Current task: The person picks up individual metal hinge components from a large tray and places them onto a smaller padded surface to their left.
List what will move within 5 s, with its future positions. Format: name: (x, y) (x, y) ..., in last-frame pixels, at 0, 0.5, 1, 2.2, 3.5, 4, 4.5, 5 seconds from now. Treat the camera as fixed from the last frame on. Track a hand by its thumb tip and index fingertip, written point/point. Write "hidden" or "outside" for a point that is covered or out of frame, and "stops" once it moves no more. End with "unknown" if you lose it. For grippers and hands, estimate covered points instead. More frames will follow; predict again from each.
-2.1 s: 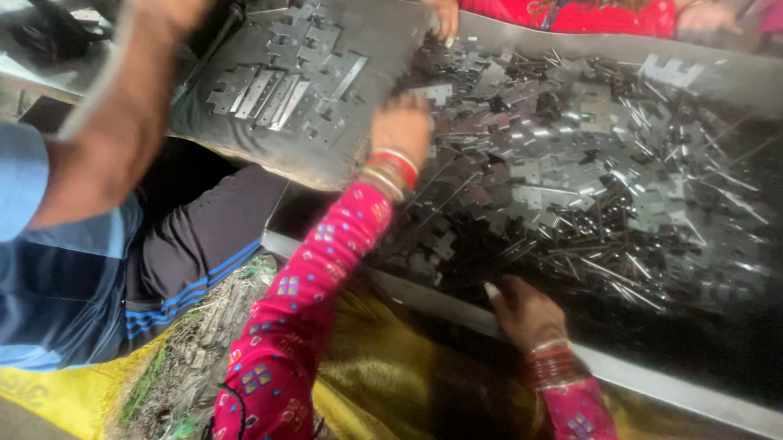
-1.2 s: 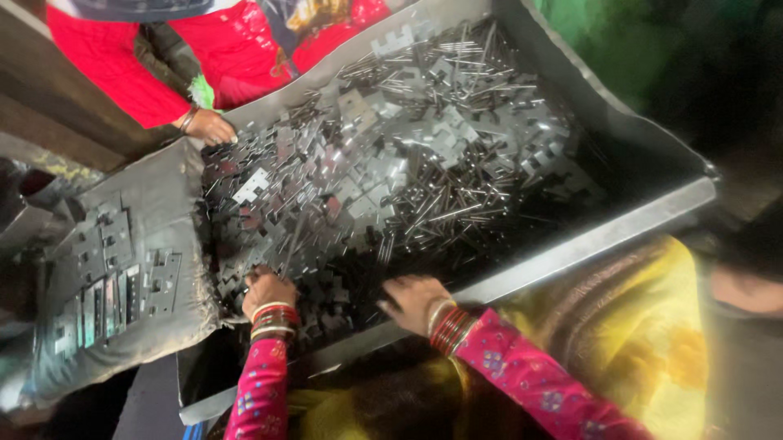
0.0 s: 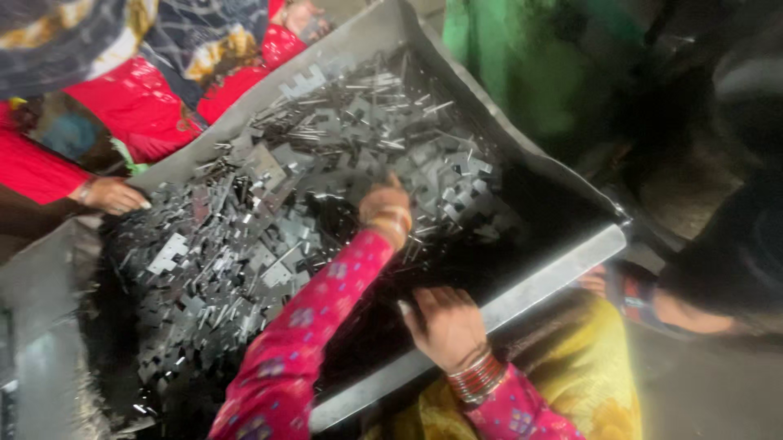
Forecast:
long metal tongs: (406, 171) (349, 306) (439, 202) (420, 236) (319, 314) (424, 223) (338, 331) (411, 232)
left hand: (389, 192)/(380, 171) (299, 349)/(309, 294) (395, 223)/(405, 186) (363, 277)/(378, 226) (257, 373)/(284, 303) (401, 229)/(406, 203) (282, 371)/(302, 314) (387, 240)/(388, 218)
right hand: (405, 306)/(417, 296) (405, 314)/(414, 297) (407, 311)/(421, 308) (411, 316)/(424, 314) (423, 312)/(423, 295) (427, 308)/(434, 304) (420, 307)/(428, 299) (421, 312)/(428, 300)

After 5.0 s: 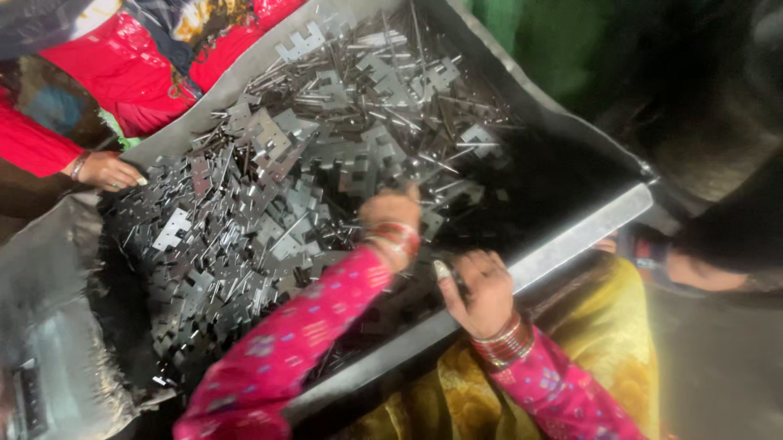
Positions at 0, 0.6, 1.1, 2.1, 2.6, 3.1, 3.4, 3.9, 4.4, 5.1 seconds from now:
long metal tongs: (428, 196) (383, 274) (353, 253) (310, 336) (263, 284) (315, 329) (333, 323) (298, 288) (251, 322) (217, 337)
left hand: (402, 205)/(403, 183) (323, 337)/(330, 289) (324, 315)/(338, 326) (294, 364)/(299, 362) (301, 366)/(306, 366) (282, 346)/(264, 346) (270, 348)/(250, 341) (295, 340)/(288, 337) (289, 350)/(283, 343) (282, 313)/(274, 307)
right hand: (442, 274)/(449, 261) (451, 269)/(459, 258) (386, 316)/(373, 304) (366, 327)/(341, 290) (291, 284)/(297, 274) (371, 325)/(347, 295) (409, 328)/(382, 294) (357, 317)/(357, 284) (280, 331)/(295, 302) (364, 279)/(356, 277)

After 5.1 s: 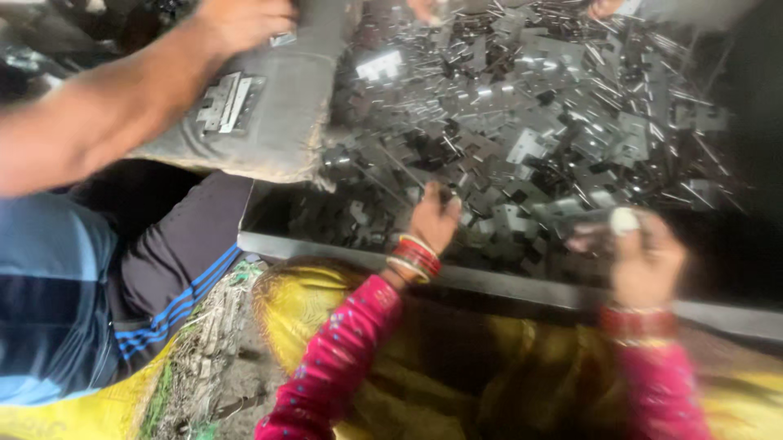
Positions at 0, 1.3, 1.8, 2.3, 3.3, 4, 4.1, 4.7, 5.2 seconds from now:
notched steel hinge leaf: (443, 196) (479, 207) (479, 212) (479, 210) (306, 81) (268, 110) stops
notched steel hinge leaf: (585, 229) (585, 235) (587, 232) (577, 245) (303, 84) (259, 109) stops
notched steel hinge leaf: hidden hidden hidden hidden hidden hidden (494, 219) (503, 202) (519, 225)
notched steel hinge leaf: hidden hidden hidden hidden (572, 216) (585, 230) (583, 229) (662, 241) (534, 218)
left hand: (456, 199)/(447, 190) (468, 192)/(460, 182) (463, 219)/(465, 209) (466, 224)/(459, 206) (316, 122)/(300, 91) (473, 225)/(477, 212) (484, 238)/(487, 221) (488, 176)/(494, 174) (510, 238)/(504, 218)
right hand: (620, 219)/(606, 213) (584, 215)/(575, 206) (557, 245)/(586, 237) (603, 256)/(607, 243) (569, 241)/(587, 218) (564, 231)/(578, 229) (561, 241)/(578, 232) (684, 226)/(671, 225) (518, 234)/(517, 211)

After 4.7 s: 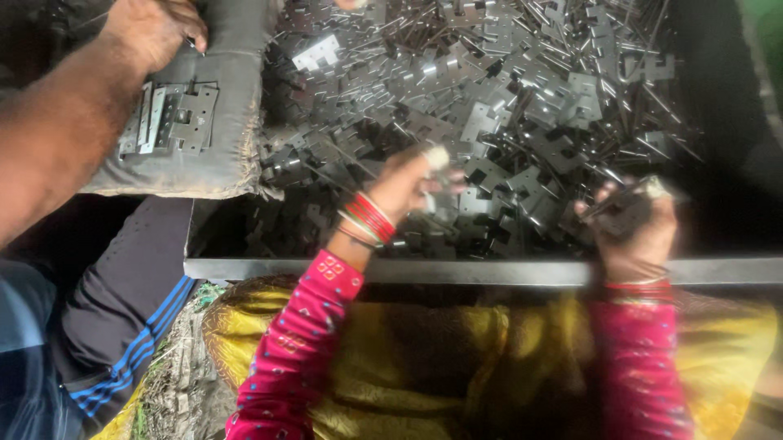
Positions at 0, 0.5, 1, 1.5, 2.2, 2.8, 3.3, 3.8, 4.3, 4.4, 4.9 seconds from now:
notched steel hinge leaf: (440, 196) (474, 210) (441, 163) (184, 110) (184, 110) hidden hidden hidden hidden hidden hidden
notched steel hinge leaf: (621, 208) (486, 203) (449, 163) (170, 113) (170, 113) hidden hidden hidden hidden hidden hidden
notched steel hinge leaf: hidden hidden hidden (584, 200) (627, 193) (660, 152) (589, 175) (621, 157) (482, 192) (481, 178) (427, 129)
notched steel hinge leaf: hidden hidden hidden hidden hidden (434, 179) (430, 149) (417, 145) (454, 192) (456, 179) (433, 126)
left hand: (440, 161)/(448, 157) (476, 219)/(468, 199) (446, 184)/(444, 157) (318, 123)/(320, 91) (368, 117)/(365, 119) (438, 207)/(445, 195) (422, 159)/(426, 142) (408, 138)/(412, 131) (454, 220)/(455, 194) (444, 204)/(446, 172) (410, 159)/(415, 140)
right hand: (644, 187)/(632, 187) (479, 217)/(477, 192) (506, 255)/(507, 230) (575, 197)/(578, 192) (603, 200)/(621, 177) (639, 206)/(644, 188) (566, 179)/(589, 178) (609, 160)/(597, 160) (474, 209)/(465, 190) (486, 205)/(497, 184) (532, 196)/(548, 190)

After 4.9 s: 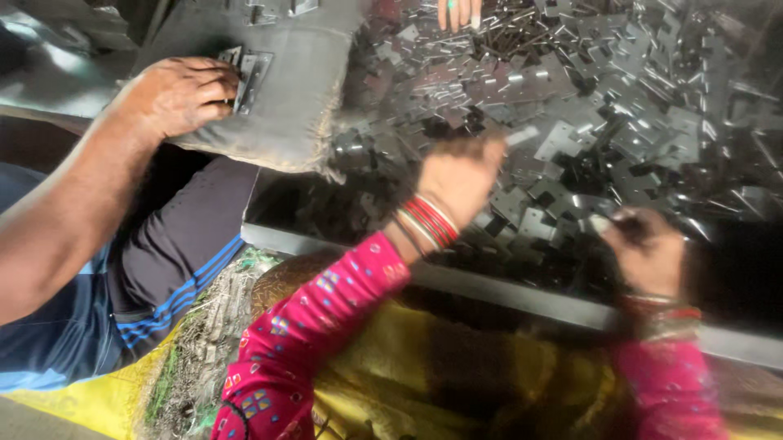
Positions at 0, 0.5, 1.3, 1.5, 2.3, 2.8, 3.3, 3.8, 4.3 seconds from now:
notched steel hinge leaf: (511, 139) (228, 96) (263, 64) hidden hidden hidden hidden hidden hidden
notched steel hinge leaf: (516, 137) (241, 93) (283, 66) hidden hidden hidden hidden hidden hidden
notched steel hinge leaf: (608, 220) (632, 220) (635, 206) (583, 189) (566, 208) (562, 164) (250, 78) (254, 87) (254, 87)
notched steel hinge leaf: hidden hidden hidden (520, 208) (546, 212) (538, 175) (264, 73) (268, 89) (268, 89)
notched steel hinge leaf: hidden hidden hidden hidden hidden hidden (571, 188) (569, 182) (597, 191)
notched steel hinge leaf: hidden hidden hidden hidden hidden hidden hidden (539, 227) (537, 196)
left hand: (480, 167)/(491, 147) (291, 76)/(269, 39) (502, 217)/(505, 207) (504, 209)/(502, 203) (545, 243)/(538, 202) (525, 189)/(531, 159) (258, 79)/(255, 73) (531, 247)/(552, 207) (521, 181)/(520, 169)
right hand: (598, 226)/(617, 222) (617, 221)/(632, 221) (613, 204)/(627, 204) (571, 198)/(593, 198) (563, 224)/(537, 223) (550, 204)/(564, 197) (543, 205)/(564, 188) (573, 195)/(592, 182) (584, 191)/(588, 183)

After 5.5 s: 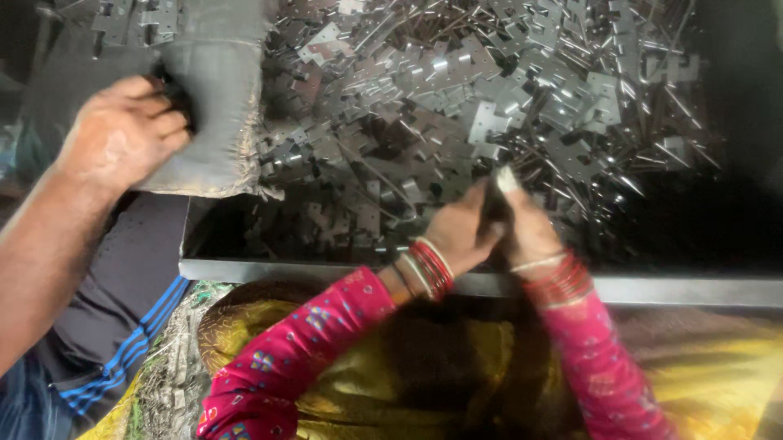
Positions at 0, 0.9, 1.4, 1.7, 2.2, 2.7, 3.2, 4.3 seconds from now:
notched steel hinge leaf: (499, 199) (178, 105) stops
notched steel hinge leaf: (488, 205) (193, 106) stops
notched steel hinge leaf: hidden (553, 200) (601, 179) (539, 194) (590, 221) (535, 217) (151, 58) (132, 115)
notched steel hinge leaf: hidden hidden (450, 188) (462, 202) (444, 153) (477, 172) (155, 55) (146, 114)
notched steel hinge leaf: hidden hidden hidden hidden hidden hidden (585, 234) (580, 213)
left hand: (500, 221)/(489, 174) (396, 149)/(387, 142) (451, 222)/(456, 205) (470, 196)/(460, 187) (435, 146)/(439, 138) (467, 185)/(470, 156) (153, 98)/(138, 73) (442, 219)/(449, 218)
right hand: (479, 206)/(484, 189) (530, 202)/(537, 195) (580, 172)/(591, 174) (526, 207)/(556, 201) (599, 179)/(585, 175) (517, 221)/(534, 199) (564, 237)/(585, 238) (554, 208)/(564, 205)

